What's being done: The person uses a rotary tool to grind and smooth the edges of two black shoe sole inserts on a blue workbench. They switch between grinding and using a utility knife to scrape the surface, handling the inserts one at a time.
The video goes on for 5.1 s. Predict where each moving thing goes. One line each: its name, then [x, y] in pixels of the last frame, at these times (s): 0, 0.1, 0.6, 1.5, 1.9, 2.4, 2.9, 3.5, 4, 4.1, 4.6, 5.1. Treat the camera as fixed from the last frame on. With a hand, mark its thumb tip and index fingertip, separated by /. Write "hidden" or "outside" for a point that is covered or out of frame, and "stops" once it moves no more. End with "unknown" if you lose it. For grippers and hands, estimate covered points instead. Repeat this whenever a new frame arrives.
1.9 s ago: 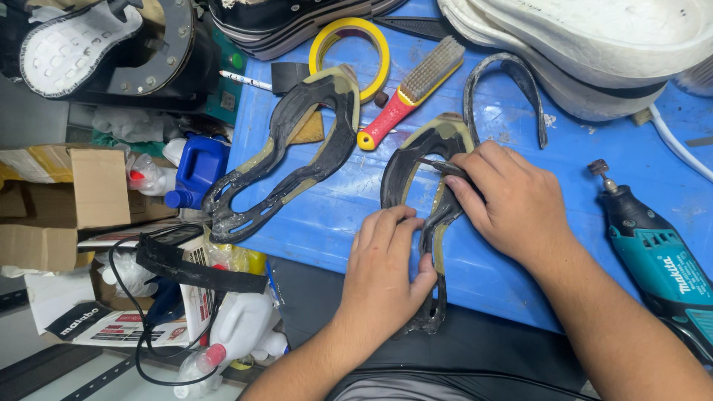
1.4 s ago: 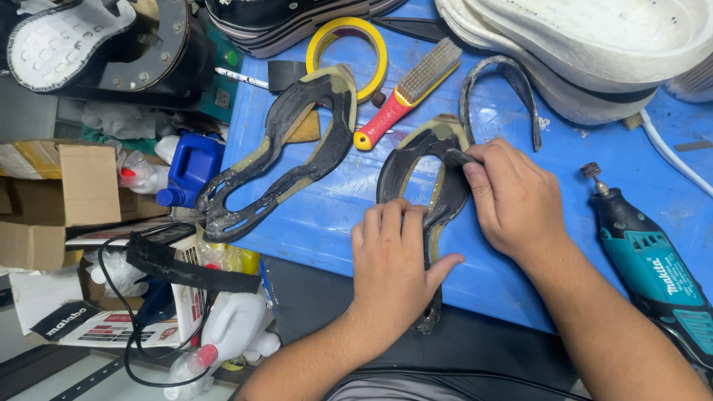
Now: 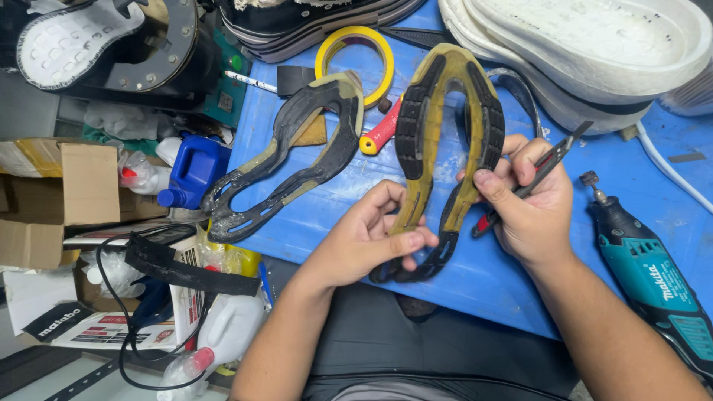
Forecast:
black and tan shoe sole insert: [446, 162] [451, 156] [475, 167] [435, 210] [441, 237] [463, 233] [464, 228] [470, 228] [482, 206] [486, 198] [500, 177] [506, 176]
grey and red utility knife: [535, 176] [537, 178] [487, 225] [500, 197] [508, 191] [536, 177] [544, 173] [555, 171] [580, 165] [589, 165] [600, 176] [601, 176]
left hand: [411, 226]/[407, 216] [403, 237]/[397, 218] [428, 239]/[437, 206] [403, 179]/[387, 120] [423, 131]/[422, 137] [396, 124]/[416, 142] [406, 144]/[422, 143] [414, 162]/[422, 142] [429, 205]/[438, 162] [435, 230]/[447, 173] [431, 248]/[440, 215] [439, 253]/[440, 233]
right hand: [479, 175]/[521, 181] [482, 182]/[518, 184] [489, 177]/[511, 128] [456, 208]/[466, 161] [462, 196]/[492, 189] [480, 185]/[512, 181] [487, 178]/[518, 176] [493, 174]/[526, 179] [516, 156]/[548, 170] [527, 152]/[557, 170] [545, 148]/[575, 171] [546, 148]/[574, 169]

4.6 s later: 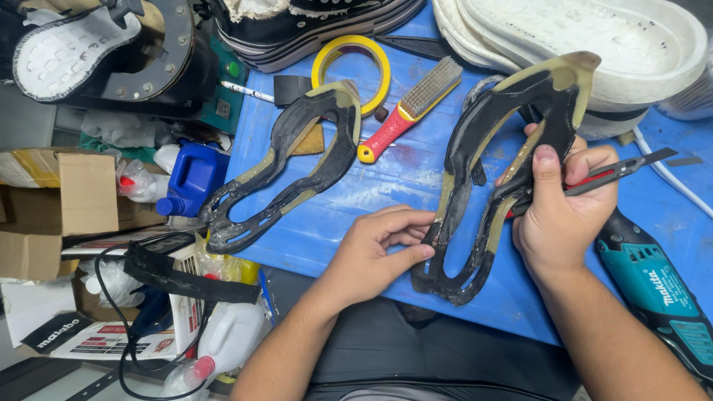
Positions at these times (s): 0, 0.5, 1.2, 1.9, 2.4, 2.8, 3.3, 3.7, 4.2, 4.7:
black and tan shoe sole insert: [497, 180] [502, 179] [500, 169] [422, 188] [303, 177] [261, 159] [273, 167] [271, 170] [277, 154] [280, 154]
black and tan shoe sole insert: [287, 167] [287, 167] [287, 167] [287, 167] [287, 167] [287, 167] [287, 167] [287, 167] [331, 201] [347, 204]
grey and red utility knife: [596, 178] [597, 179] [588, 181] [505, 201] [490, 166] [488, 152] [479, 162] [392, 99] [361, 62] [388, 68]
left hand: [429, 251]/[437, 218] [437, 257]/[438, 236] [428, 273]/[421, 231] [383, 206]/[390, 187] [272, 155]/[278, 173] [216, 146]/[234, 168] [262, 160]/[235, 148] [265, 168]/[242, 147] [289, 184]/[262, 173] [291, 174]/[265, 168]
right hand: [541, 151]/[571, 174] [542, 151]/[571, 172] [543, 145]/[572, 170] [474, 191]/[495, 192] [476, 182]/[493, 153] [485, 162]/[483, 144] [484, 176]/[476, 153] [429, 117]/[408, 89] [373, 119]/[381, 95] [379, 130]/[385, 95]

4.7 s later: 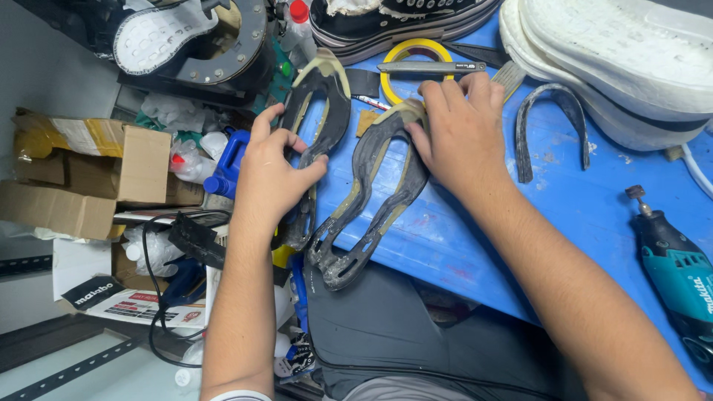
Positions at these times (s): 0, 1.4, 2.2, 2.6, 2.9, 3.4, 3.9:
black and tan shoe sole insert: [314, 143] [339, 154] stops
black and tan shoe sole insert: [375, 194] [469, 195] [505, 252] [447, 253] [465, 229] [446, 228] [467, 243]
teal Makita rotary tool: [680, 273] [663, 272] [617, 252] [594, 257] [576, 252] [548, 225] [550, 234]
left hand: [322, 163]/[298, 154] [446, 219]/[436, 169] [480, 276]/[487, 227] [432, 275]/[425, 238] [479, 291]/[467, 252] [521, 326]/[491, 249] [458, 255]/[431, 207]
right hand: [411, 128]/[421, 95] [627, 303]/[686, 255] [610, 264]/[561, 222] [606, 255]/[542, 217] [583, 238]/[534, 210] [556, 212]/[531, 183] [528, 260]/[533, 195]

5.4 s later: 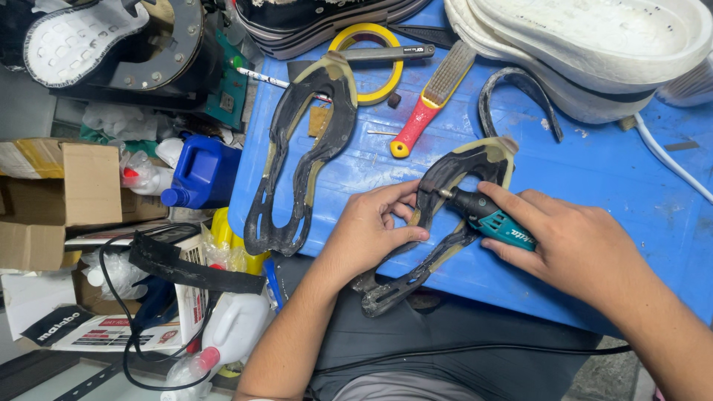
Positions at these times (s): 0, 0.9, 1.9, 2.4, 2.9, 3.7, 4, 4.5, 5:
teal Makita rotary tool: [499, 223] [495, 232] [536, 224] [524, 219] [512, 222] [527, 216] [527, 214] [522, 214] [512, 226]
left hand: [425, 240]/[421, 181] [421, 241]/[419, 185] [438, 162]/[443, 147] [441, 149]/[446, 161] [436, 147]/[439, 158] [427, 143]/[432, 158] [427, 143]/[432, 158] [433, 147]/[445, 161] [432, 146]/[440, 161]
right hand: [484, 247]/[478, 180] [487, 257]/[472, 189] [522, 253]/[528, 184] [503, 244]/[510, 177] [496, 246]/[498, 179] [509, 239]/[519, 174] [511, 239]/[520, 172] [507, 240]/[512, 173] [503, 251]/[497, 189]

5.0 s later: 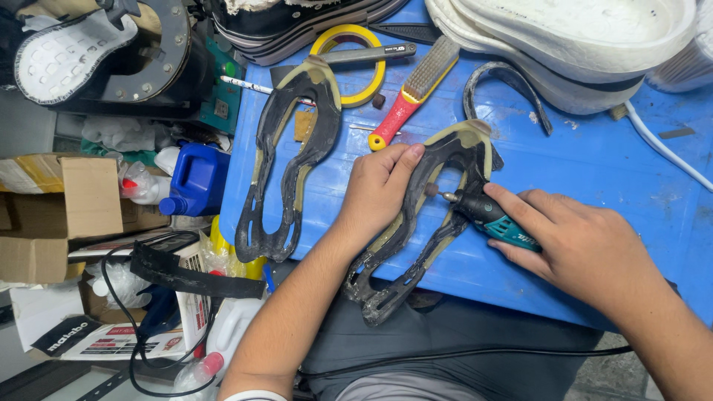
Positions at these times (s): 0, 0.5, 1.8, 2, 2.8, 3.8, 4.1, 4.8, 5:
black and tan shoe sole insert: [422, 221] [422, 219] [423, 216] [425, 214] [422, 210] [427, 199] [429, 192] [427, 184] [426, 185]
teal Makita rotary tool: [504, 223] [504, 219] [496, 223] [494, 229] [492, 236] [487, 248] [484, 255] [496, 255] [493, 261]
left hand: [419, 146]/[429, 160] [419, 146]/[429, 157] [413, 142]/[423, 159] [415, 141]/[425, 158] [415, 143]/[423, 156] [408, 136]/[405, 150] [406, 134]/[403, 146] [408, 135]/[399, 140] [407, 134]/[398, 140]
right hand: [496, 248]/[486, 186] [495, 242]/[491, 179] [490, 247]/[483, 186] [488, 252]/[480, 192] [487, 258]/[469, 198] [493, 270]/[470, 216] [493, 276]/[461, 220] [500, 277]/[471, 223] [501, 283]/[469, 229]

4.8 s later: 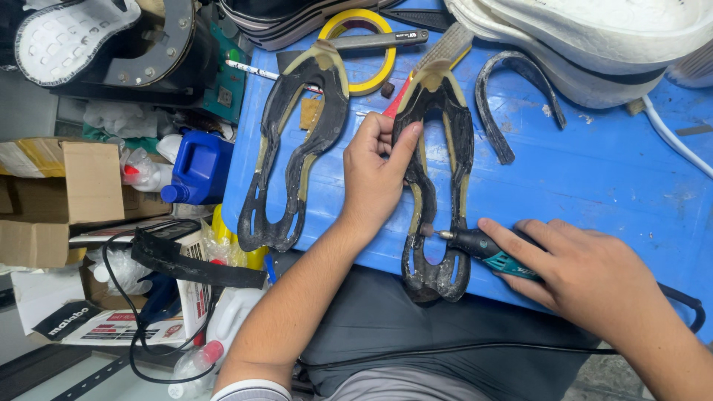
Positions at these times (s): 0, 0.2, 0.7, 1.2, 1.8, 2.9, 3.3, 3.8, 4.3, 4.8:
black and tan shoe sole insert: [436, 180] [435, 181] [441, 188] [445, 195] [466, 140] [435, 202] stops
teal Makita rotary tool: [505, 255] [501, 261] [544, 256] [578, 245] [660, 246] [534, 202] stops
left hand: [418, 128]/[408, 134] [417, 128]/[407, 134] [426, 146]/[397, 112] [421, 221]/[443, 206] [478, 198]/[480, 164] [452, 188]/[454, 169] stops
right hand: [508, 277]/[480, 221] [509, 283]/[478, 227] [535, 282]/[528, 214] [555, 267]/[568, 199] [609, 262]/[679, 194] [521, 227]/[531, 162] [521, 231]/[529, 165] stops

